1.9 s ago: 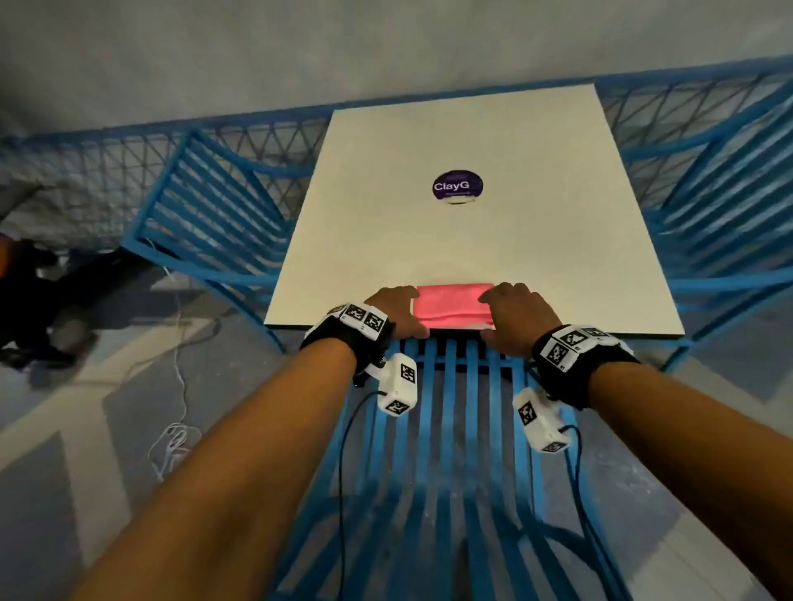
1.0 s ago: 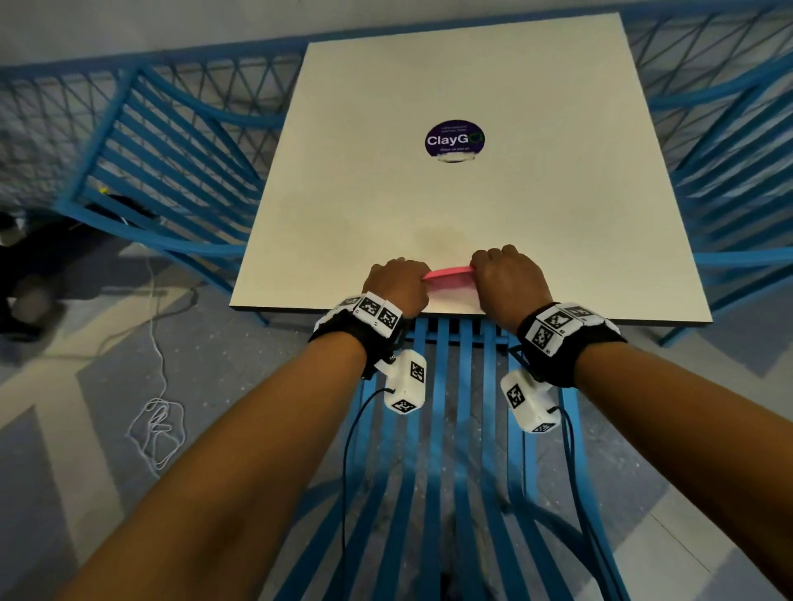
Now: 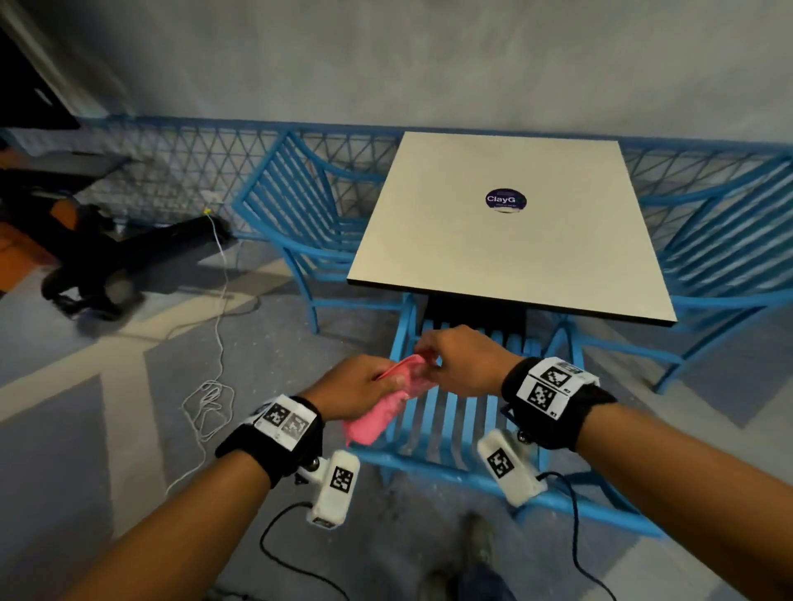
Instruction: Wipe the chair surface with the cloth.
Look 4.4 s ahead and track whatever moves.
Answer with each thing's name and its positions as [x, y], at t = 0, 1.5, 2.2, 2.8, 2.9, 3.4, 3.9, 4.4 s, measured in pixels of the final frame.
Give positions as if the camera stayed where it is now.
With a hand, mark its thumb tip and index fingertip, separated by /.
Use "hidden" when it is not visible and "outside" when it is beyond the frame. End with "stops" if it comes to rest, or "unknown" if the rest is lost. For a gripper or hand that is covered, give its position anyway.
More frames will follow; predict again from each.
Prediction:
pink cloth: [392, 397] [405, 448] [408, 452] [397, 450] [417, 455] [446, 474] [474, 470] [510, 490]
left hand: [406, 382]/[394, 399] [408, 482]/[406, 448] [413, 481]/[414, 447] [406, 477]/[409, 437] [424, 481]/[427, 437] [440, 467]/[457, 460] [484, 476]/[495, 454] [506, 492]/[524, 482]
right hand: [419, 376]/[424, 367] [431, 438]/[430, 416] [438, 442]/[438, 419] [473, 464]/[474, 436] [482, 466]/[484, 438] [537, 468]/[538, 441] [539, 485]/[535, 453] [591, 506]/[589, 467]

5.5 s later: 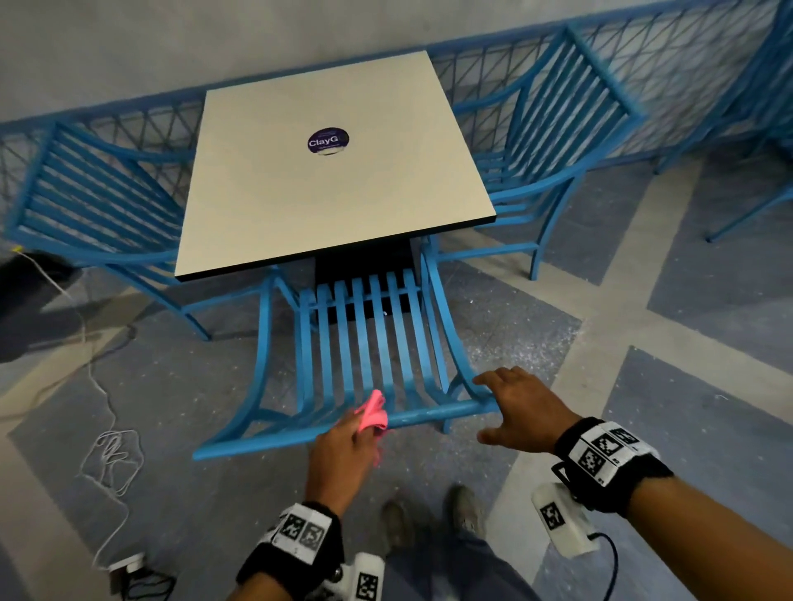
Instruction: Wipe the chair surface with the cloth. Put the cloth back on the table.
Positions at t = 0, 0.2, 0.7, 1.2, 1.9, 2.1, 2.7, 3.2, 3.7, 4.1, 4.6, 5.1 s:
pink cloth: [373, 419] [409, 408] [514, 401] [464, 410] [273, 445] [154, 463] [171, 489] [175, 502] [164, 487] [248, 415] [305, 295] [331, 225]
left hand: [375, 420]/[384, 403] [426, 419]/[424, 390] [523, 419]/[532, 386] [473, 423]/[479, 388] [256, 438]/[266, 442] [123, 472]/[147, 468] [163, 470]/[184, 464] [167, 488]/[181, 486] [196, 442]/[210, 432] [251, 400]/[267, 374] [289, 297]/[293, 283] [301, 234]/[315, 223]
right hand: [474, 435]/[473, 379] [486, 437]/[486, 376] [522, 425]/[514, 362] [525, 409]/[510, 350] [445, 403]/[410, 367] [357, 414]/[325, 384] [251, 446]/[230, 415] [253, 441]/[233, 407] [158, 464]/[187, 408] [261, 377]/[263, 369] [336, 286]/[341, 283] [361, 215]/[358, 218]

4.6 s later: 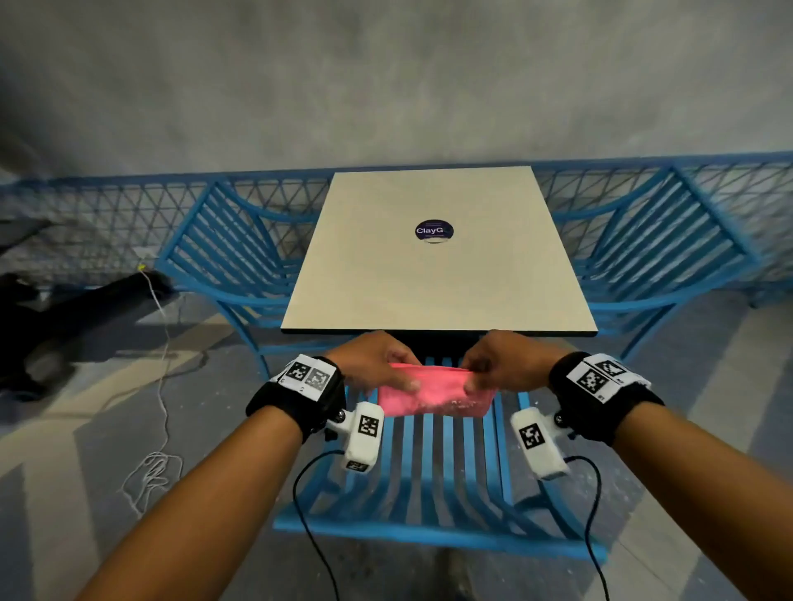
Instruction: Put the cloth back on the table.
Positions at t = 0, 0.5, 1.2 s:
pink cloth: [434, 390] [446, 317] [444, 300]
left hand: [421, 390]/[421, 375] [418, 320]/[431, 312] [418, 310]/[425, 306]
right hand: [467, 389]/[469, 385] [477, 313]/[472, 314] [470, 305]/[466, 306]

